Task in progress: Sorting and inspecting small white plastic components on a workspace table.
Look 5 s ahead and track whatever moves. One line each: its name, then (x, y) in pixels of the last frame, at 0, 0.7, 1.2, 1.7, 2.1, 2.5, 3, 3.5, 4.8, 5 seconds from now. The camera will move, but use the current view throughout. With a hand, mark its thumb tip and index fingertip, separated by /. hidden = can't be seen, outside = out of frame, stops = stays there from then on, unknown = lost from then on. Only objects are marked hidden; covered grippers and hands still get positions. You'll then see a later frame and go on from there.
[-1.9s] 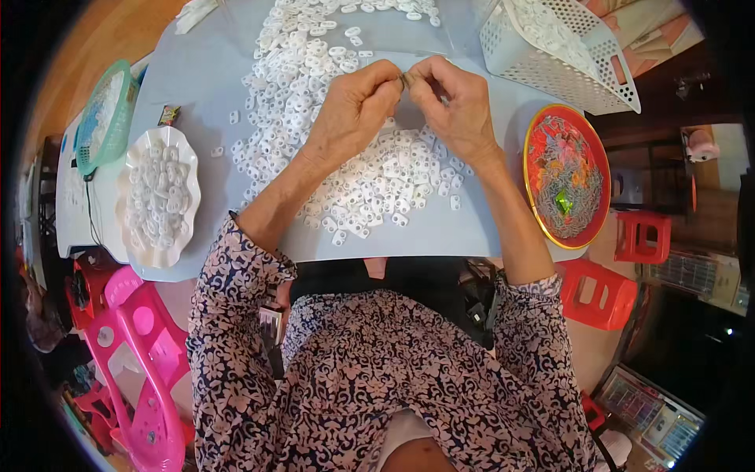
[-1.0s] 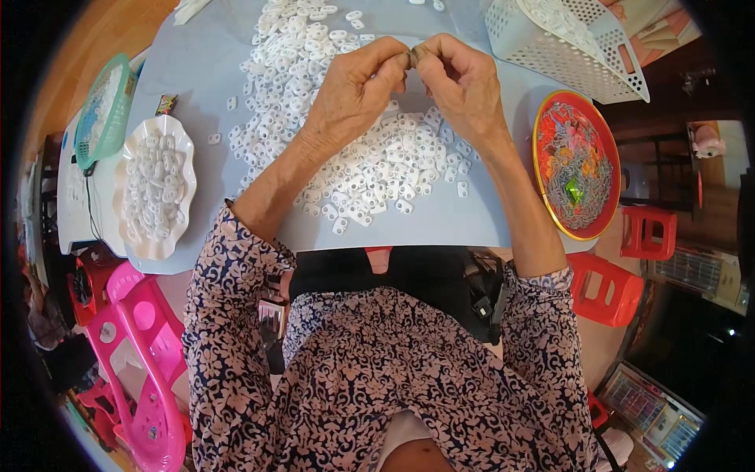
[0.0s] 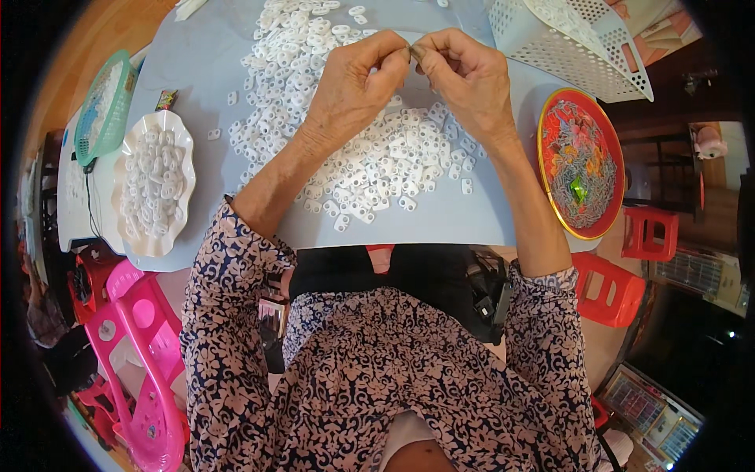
left hand: (400, 56)/(405, 68) (397, 60)/(396, 62) (395, 53)/(400, 73) (389, 47)/(392, 70) (385, 50)/(386, 74) (384, 50)/(385, 74) (387, 52)/(392, 73) (380, 50)/(381, 75) (367, 41)/(375, 48) (376, 52)/(380, 60)
right hand: (422, 52)/(418, 55) (415, 54)/(414, 66) (422, 55)/(426, 53) (526, 96)/(529, 94) (625, 146)/(623, 147) (614, 136)/(613, 137) (586, 112)/(585, 111) (601, 151)/(606, 157) (446, 68)/(445, 63) (440, 69)/(440, 63)

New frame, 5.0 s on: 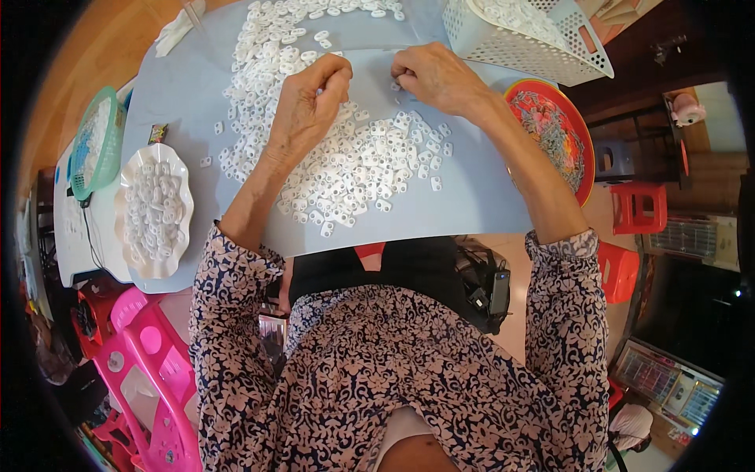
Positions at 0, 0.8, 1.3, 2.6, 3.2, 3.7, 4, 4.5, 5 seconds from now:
small white plastic piece: (340, 54) (355, 67) (364, 76) (357, 75) (357, 76) (359, 84) (362, 84) (364, 87) (369, 87)
left hand: (342, 73)/(347, 79) (348, 80)/(350, 84) (355, 81)/(362, 87) (350, 76)/(356, 81) (349, 80)/(354, 83) (351, 84)/(356, 87) (356, 86)/(359, 89) (357, 88)/(359, 93) (366, 88)/(371, 95)
right hand: (404, 79)/(403, 74) (399, 80)/(396, 73) (377, 76)/(374, 76) (401, 48)/(396, 43) (398, 71)/(398, 67) (382, 79)/(381, 72) (382, 82)/(375, 73) (382, 83)/(373, 69) (379, 83)/(376, 83)

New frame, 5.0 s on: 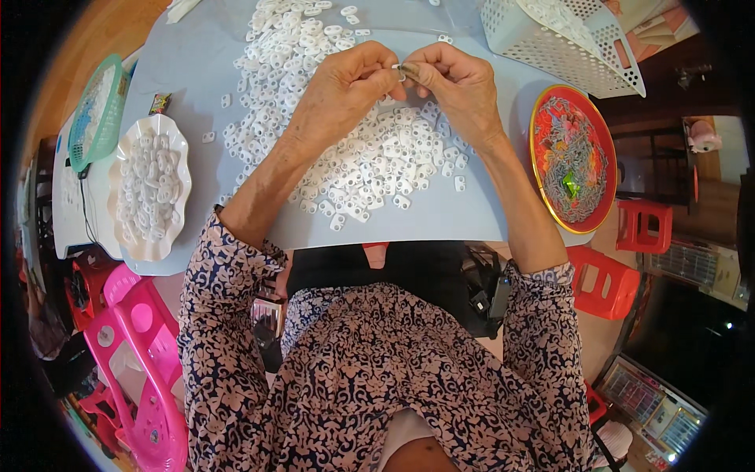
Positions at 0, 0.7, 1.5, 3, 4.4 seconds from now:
small white plastic piece: (398, 71) (398, 67) (402, 63) (408, 54) (408, 62)
small white plastic piece: hidden hidden hidden (397, 53) (405, 71)
left hand: (394, 71)/(399, 79) (394, 67)/(398, 72) (389, 63)/(395, 67) (384, 50)/(395, 56) (398, 58)/(399, 74)
right hand: (408, 67)/(404, 67) (410, 61)/(405, 64) (411, 60)/(409, 63) (415, 70)/(411, 47) (397, 85)/(402, 54)

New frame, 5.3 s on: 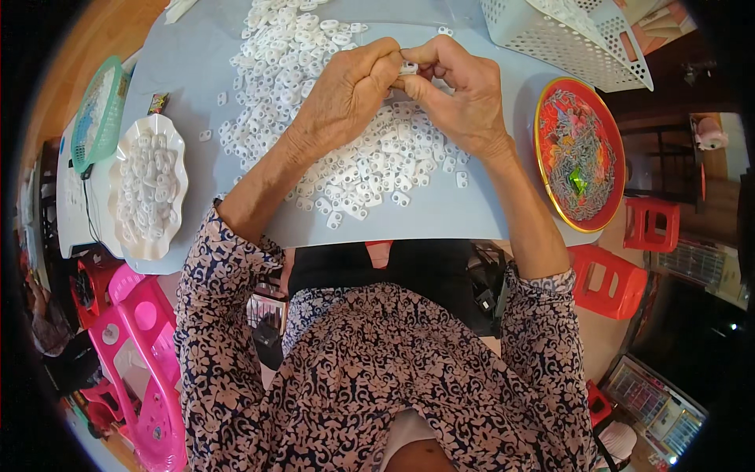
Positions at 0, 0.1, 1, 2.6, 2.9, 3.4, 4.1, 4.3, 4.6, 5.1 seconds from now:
small white plastic piece: hidden hidden (401, 52) (391, 42) (391, 45) (388, 52) stops
left hand: (396, 54)/(385, 77) (399, 56)/(386, 78) (391, 59)/(389, 75) (381, 47)/(391, 54) (380, 47)/(392, 54) (382, 56)/(390, 63) stops
right hand: (393, 83)/(410, 65) (396, 82)/(411, 68) (413, 56)/(407, 50) (402, 40)/(399, 44) (403, 41)/(400, 48) (423, 40)/(421, 45) (460, 48)/(460, 45) (472, 46)/(474, 44) (479, 59)/(476, 57) (473, 56)/(474, 55)

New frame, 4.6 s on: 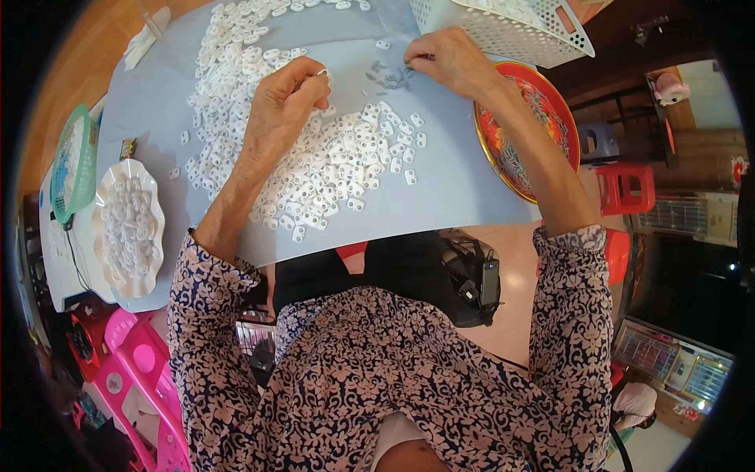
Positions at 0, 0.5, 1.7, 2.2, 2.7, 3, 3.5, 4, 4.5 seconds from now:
small white plastic piece: (323, 73) (323, 73) (326, 73) (326, 74) (324, 72) (330, 69) (334, 75) stops
right hand: (416, 61)/(413, 59) (409, 59)/(411, 58) (402, 64)/(403, 64) (410, 54)/(410, 55) (388, 63)/(387, 59) (353, 69)/(345, 62) (347, 71)/(343, 54) (351, 72)/(344, 72) (350, 73)/(346, 59)

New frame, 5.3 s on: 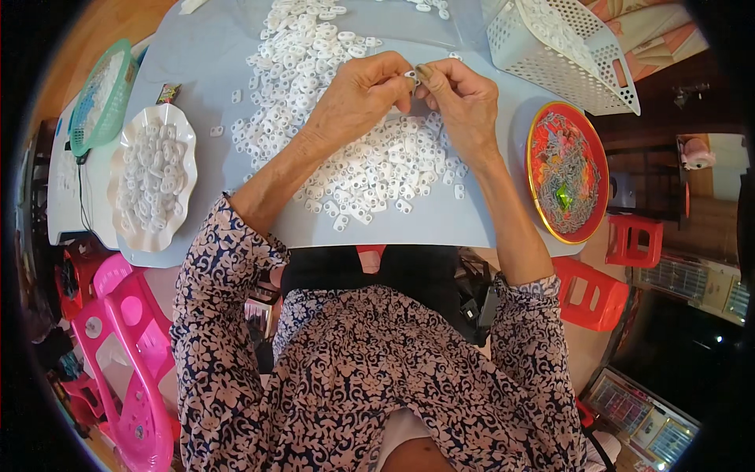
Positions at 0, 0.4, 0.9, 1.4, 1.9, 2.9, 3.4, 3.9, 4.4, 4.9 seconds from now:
small white plastic piece: (412, 77) (415, 76) (412, 66) (432, 67) (422, 72) (416, 75) (410, 70) (413, 71) (411, 74) (406, 71)
small white plastic piece: hidden hidden hidden hidden (388, 85) (394, 68) (401, 69) (404, 68) (409, 74) (405, 81)
left hand: (404, 83)/(408, 91) (406, 81)/(413, 92) (405, 68)/(416, 81) (373, 65)/(373, 61) (381, 94)/(382, 84) (391, 75)/(399, 63) (391, 69)/(400, 60) (390, 65)/(399, 60) (394, 72)/(403, 66) (391, 68)/(390, 88)
right hand: (423, 70)/(417, 77) (425, 73)/(419, 76) (422, 69)/(417, 69) (436, 69)/(433, 66) (427, 74)/(422, 72) (424, 76)/(417, 69) (416, 86)/(415, 64) (414, 87)/(415, 63) (415, 86)/(412, 63) (400, 93)/(405, 65)

